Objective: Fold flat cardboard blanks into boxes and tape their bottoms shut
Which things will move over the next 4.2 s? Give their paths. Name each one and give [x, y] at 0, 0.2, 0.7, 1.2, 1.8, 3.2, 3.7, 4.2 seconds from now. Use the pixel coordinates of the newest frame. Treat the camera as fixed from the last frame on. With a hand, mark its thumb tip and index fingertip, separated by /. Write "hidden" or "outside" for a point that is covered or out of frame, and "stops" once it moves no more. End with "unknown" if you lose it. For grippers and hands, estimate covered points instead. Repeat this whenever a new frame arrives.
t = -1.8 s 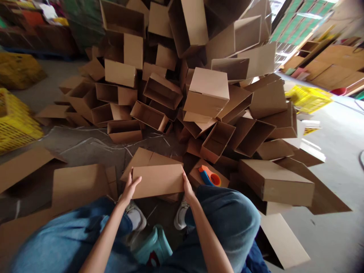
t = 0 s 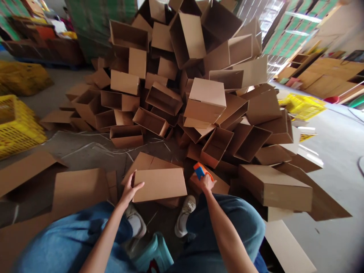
blue and orange tape dispenser: [202, 173] [191, 158] [157, 172] [152, 180] [149, 182] [149, 183] [145, 184] [158, 180]
left hand: [143, 181]/[137, 170] [144, 181]/[138, 169] [145, 181]/[138, 169] [140, 181]/[135, 171] [133, 180]/[139, 185] [141, 184]/[138, 188] [134, 184]/[132, 186] [121, 184]/[117, 187]
right hand: [200, 167]/[200, 169] [194, 158]/[194, 162] [164, 159]/[171, 170] [158, 167]/[164, 180] [157, 168]/[165, 180] [151, 181]/[159, 179] [150, 194]/[153, 181] [163, 190]/[165, 178]

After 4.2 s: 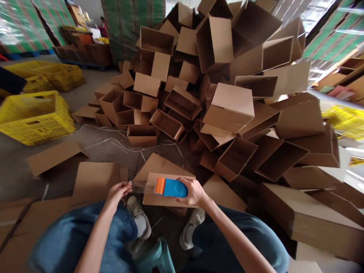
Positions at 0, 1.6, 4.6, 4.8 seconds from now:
blue and orange tape dispenser: [171, 187] [179, 186] stops
left hand: [133, 183]/[129, 185] [144, 188]/[131, 184] unknown
right hand: [174, 198]/[176, 185] [181, 196]/[183, 184] stops

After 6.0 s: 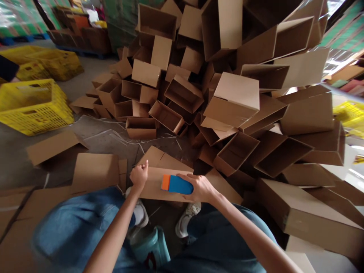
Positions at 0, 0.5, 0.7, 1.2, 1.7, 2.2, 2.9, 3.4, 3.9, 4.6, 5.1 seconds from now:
blue and orange tape dispenser: [177, 184] [214, 186] [223, 189] [227, 188] [232, 187] [220, 185] [205, 184] [202, 187] [211, 185] [219, 184] [223, 188]
right hand: [185, 196]/[178, 174] [218, 197]/[210, 175] [228, 199]/[219, 177] unknown

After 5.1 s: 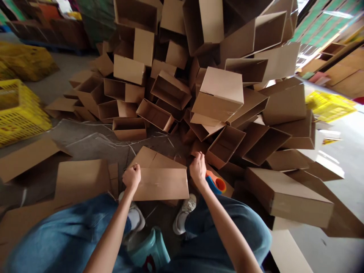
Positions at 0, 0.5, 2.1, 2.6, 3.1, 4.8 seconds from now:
left hand: [136, 165]/[136, 171] [137, 165]/[137, 168] [150, 165]/[136, 157] unknown
right hand: [191, 156]/[189, 149] [154, 166]/[152, 155] [188, 165]/[187, 158] [178, 176]/[179, 177] [173, 181]/[180, 174] [187, 176]/[181, 171]

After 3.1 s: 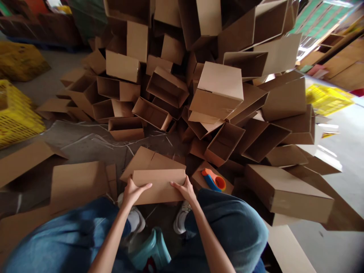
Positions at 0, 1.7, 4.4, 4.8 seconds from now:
right hand: [172, 182]/[179, 174] [186, 176]/[180, 172] [182, 179]/[181, 177] [179, 180]/[177, 179]

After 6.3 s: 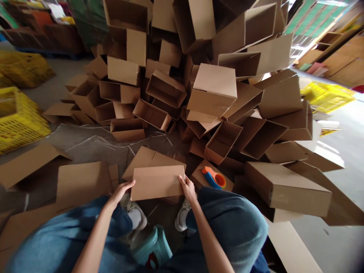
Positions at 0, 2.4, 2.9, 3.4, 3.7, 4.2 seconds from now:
left hand: [137, 182]/[138, 185] [134, 174]/[137, 180] unknown
right hand: [180, 175]/[178, 175] [184, 171]/[179, 176] [185, 171]/[179, 175] [187, 172]/[177, 172] [187, 173]/[178, 173] [176, 178]/[177, 174]

